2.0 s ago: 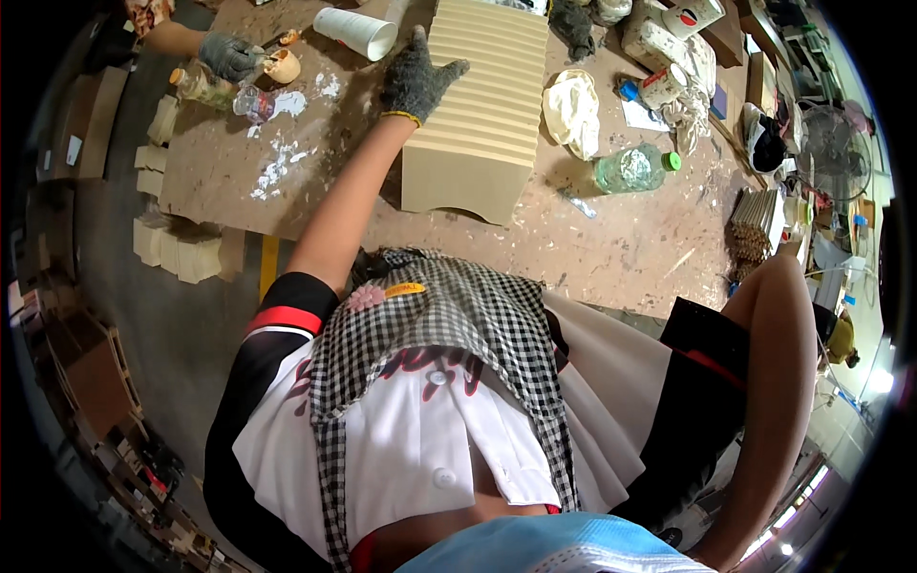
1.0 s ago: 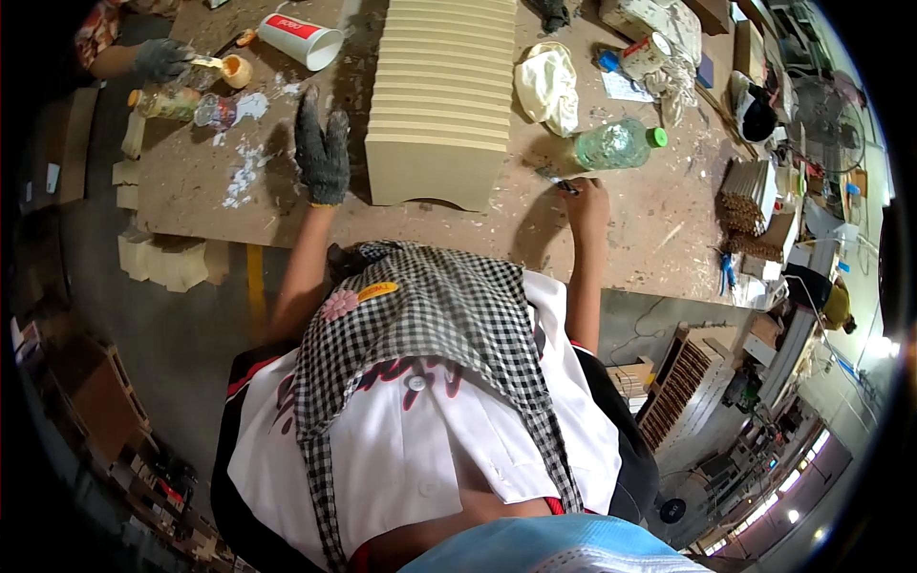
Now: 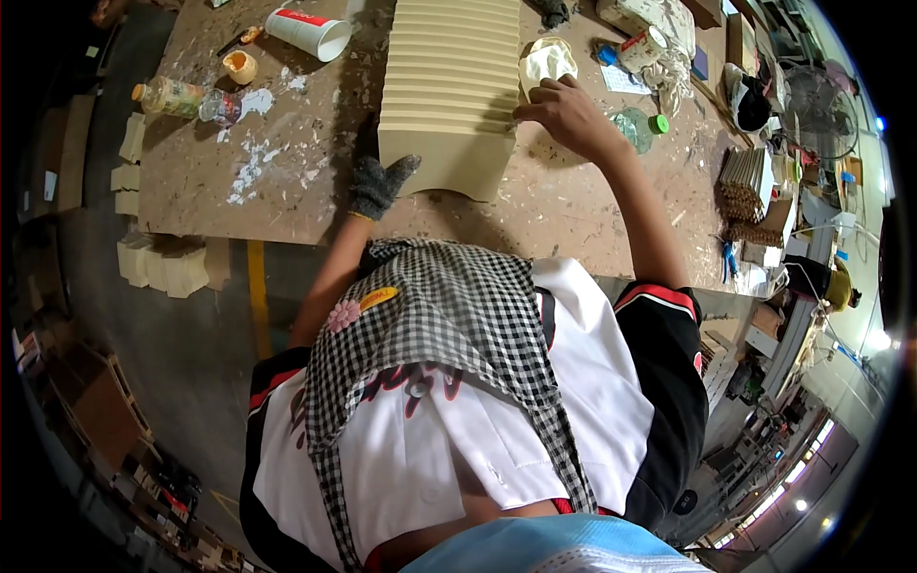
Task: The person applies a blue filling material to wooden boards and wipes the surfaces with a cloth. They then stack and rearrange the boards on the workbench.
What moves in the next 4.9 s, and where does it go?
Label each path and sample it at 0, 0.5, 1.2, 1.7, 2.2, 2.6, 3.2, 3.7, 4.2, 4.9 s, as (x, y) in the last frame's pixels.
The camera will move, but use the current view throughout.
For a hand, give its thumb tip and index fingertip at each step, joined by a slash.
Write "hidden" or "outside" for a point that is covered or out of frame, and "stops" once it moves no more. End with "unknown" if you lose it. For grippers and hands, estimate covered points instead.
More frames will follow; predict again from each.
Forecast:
white wiping cloth: (547, 63) (547, 63) (547, 63) (547, 63) (547, 63) (547, 63) (551, 58) outside outside (574, 62)
small dark metal blade: (513, 122) (514, 121) (517, 120) (468, 97) (389, 89) (553, 124) hidden hidden hidden hidden
left hand: (415, 162)/(382, 122) (421, 159)/(388, 117) (424, 158)/(392, 115) (426, 158)/(386, 113) (430, 158)/(390, 111) (427, 158)/(391, 113) (427, 161)/(393, 115) (427, 163)/(387, 119) (428, 165)/(395, 119) (384, 129)/(361, 102)
right hand: (536, 115)/(517, 114) (533, 113)/(521, 113) (537, 114)/(523, 113) (497, 86)/(474, 88) (411, 75)/(390, 79) (561, 133)/(561, 129) (544, 87)/(556, 78) (406, 3)/outside (534, 22)/(537, 24) (563, 79)/(564, 75)

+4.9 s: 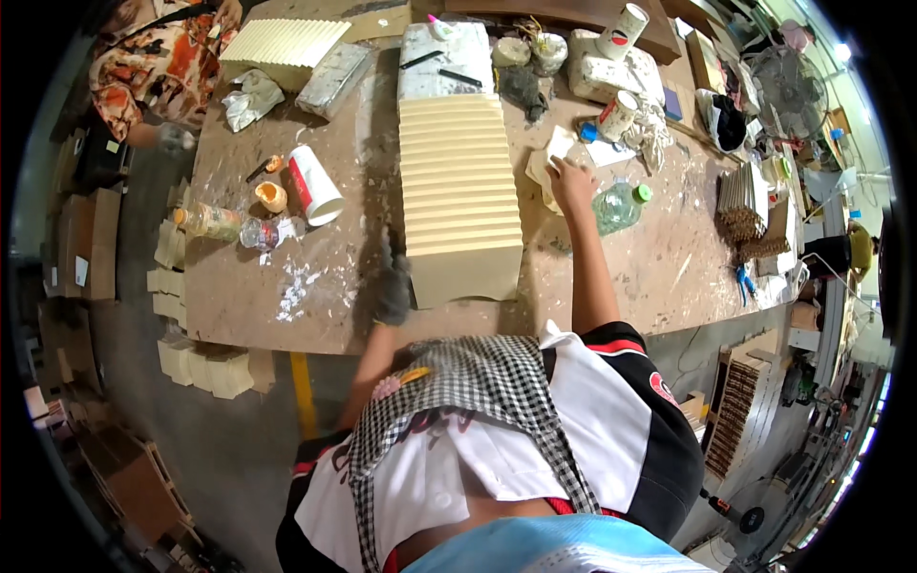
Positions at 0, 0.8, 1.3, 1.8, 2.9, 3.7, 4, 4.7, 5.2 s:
blue plastic scraper: (586, 132) (586, 132) (608, 125) (338, 256) (240, 272) (255, 212) stops
narrow metal putty spatula: hidden hidden hidden hidden (272, 191) (296, 182) (287, 183) (282, 202) (278, 207)
left hand: (407, 250)/(383, 225) (410, 148)/(402, 146) (384, 281)/(375, 261) (346, 284)/(328, 257) (251, 278)/(235, 263) (266, 221)/(244, 202) (265, 215)/(242, 203) (263, 222)/(234, 201) (267, 221)/(235, 206)
right hand: (554, 168)/(554, 162) (507, 101)/(493, 116) (594, 125)/(613, 113) (355, 270)/(342, 228) (271, 187)/(273, 184) (316, 174)/(316, 178) (305, 176)/(310, 179) (297, 193)/(301, 196) (294, 204)/(298, 206)

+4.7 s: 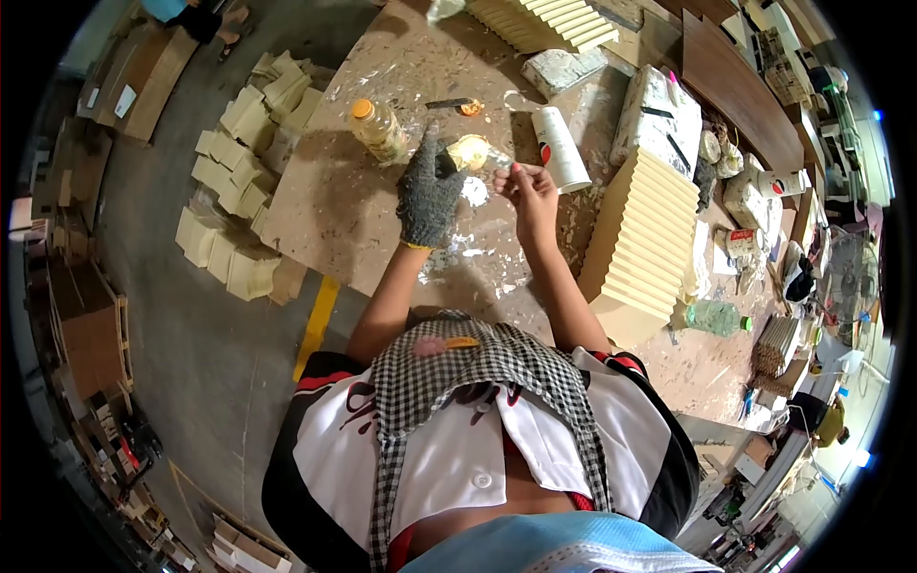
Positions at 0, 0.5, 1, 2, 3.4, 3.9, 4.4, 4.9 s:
blue plastic scraper: (457, 156) (456, 157) (420, 183) (684, 313) (708, 272) (710, 237) (709, 229) (687, 211)
left hand: (460, 170)/(433, 126) (466, 172)/(428, 131) (436, 192)/(391, 157) (576, 322)/(564, 257) (586, 303)/(582, 260) (579, 308)/(579, 260) (579, 311)/(575, 261) (577, 313)/(571, 262)
right hand: (517, 165)/(516, 168) (510, 174)/(509, 177) (498, 146)/(510, 142) (684, 311)/(678, 297) (694, 266)/(705, 257) (695, 236)/(708, 222) (695, 230)/(706, 215) (668, 206)/(680, 205)

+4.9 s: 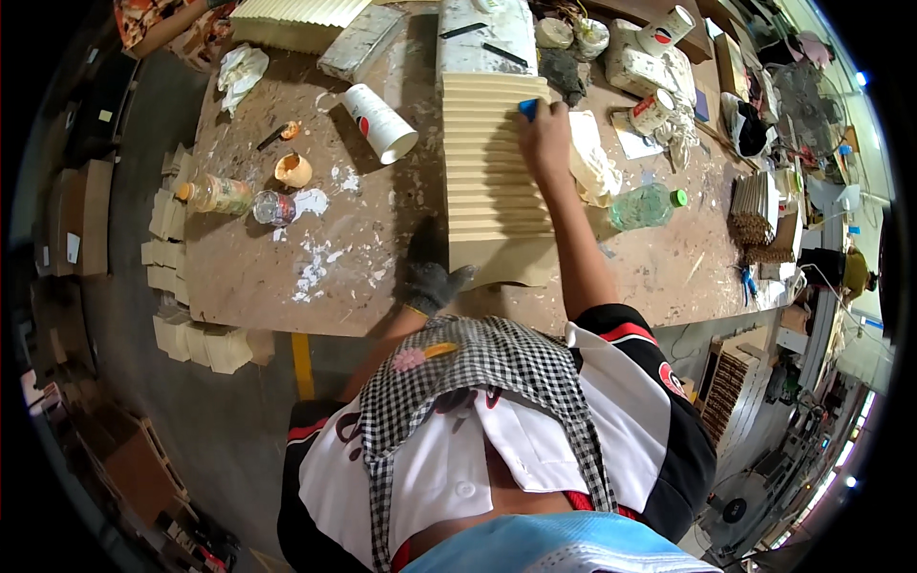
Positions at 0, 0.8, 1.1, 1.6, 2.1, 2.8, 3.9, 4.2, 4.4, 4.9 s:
blue plastic scraper: (529, 109) (547, 93) (419, 80) (556, 79) (431, 142) (567, 159) (542, 132) (429, 122) (511, 121) (448, 117)
right hand: (522, 116)/(538, 108) (539, 98)/(554, 89) (417, 90)/(426, 67) (549, 83)/(567, 73) (431, 156)/(425, 125) (565, 172)/(569, 146) (534, 136)/(548, 119) (430, 130)/(434, 110) (506, 127)/(514, 109) (445, 127)/(448, 106)

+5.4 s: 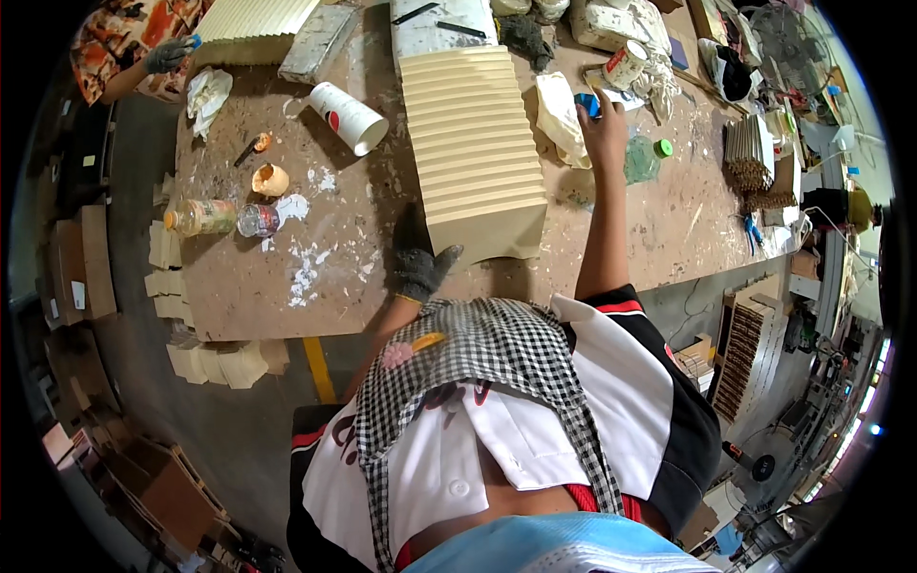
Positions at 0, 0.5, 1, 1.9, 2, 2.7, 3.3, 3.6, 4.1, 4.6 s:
blue plastic scraper: (587, 105) (418, 162) (574, 149) (558, 158) (521, 172) (569, 176) (457, 215) (561, 196) (423, 233) (572, 203)
right hand: (581, 106)/(594, 92) (421, 171)/(420, 143) (564, 154)/(575, 134) (552, 164)/(565, 142) (516, 172)/(530, 147) (557, 178)/(570, 154) (462, 226)/(458, 185) (555, 193)/(572, 168) (430, 233)/(423, 196) (562, 204)/(576, 180)

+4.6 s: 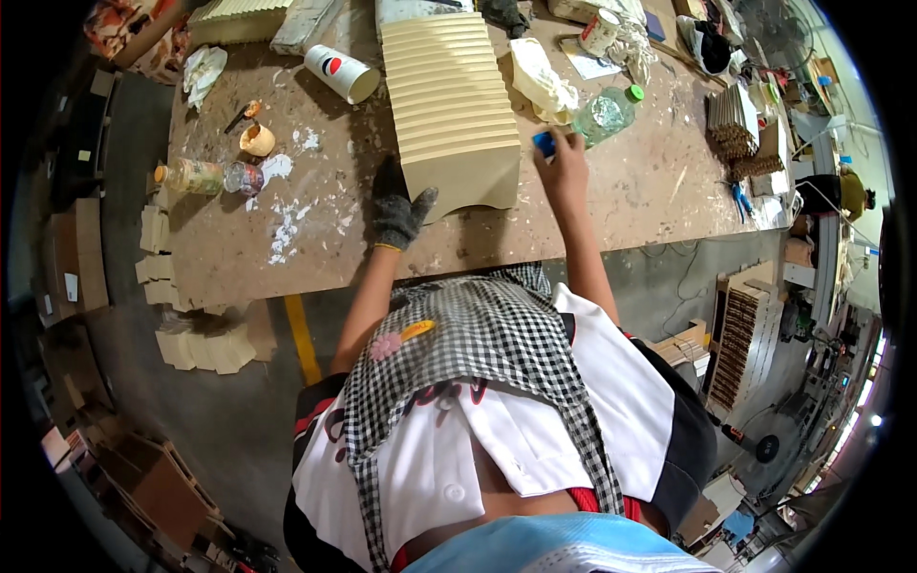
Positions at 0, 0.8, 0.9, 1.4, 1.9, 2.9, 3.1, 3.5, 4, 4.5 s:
white wiping cloth: (543, 80) (543, 80) (543, 80) (543, 80) (543, 80) (439, 122) (388, 137) (481, 75) (452, 64) (400, 38)
blue plastic scraper: (545, 142) (501, 121) (524, 111) (505, 90) (530, 72) (572, 46) stops
right hand: (538, 152)/(550, 128) (497, 129)/(501, 101) (520, 120)/(525, 96) (505, 105)/(513, 86) (587, 42)/(593, 48) (436, 151)/(433, 119) (376, 145)/(369, 136) (491, 105)/(484, 89) (426, 85)/(436, 59) (395, 50)/(393, 44)

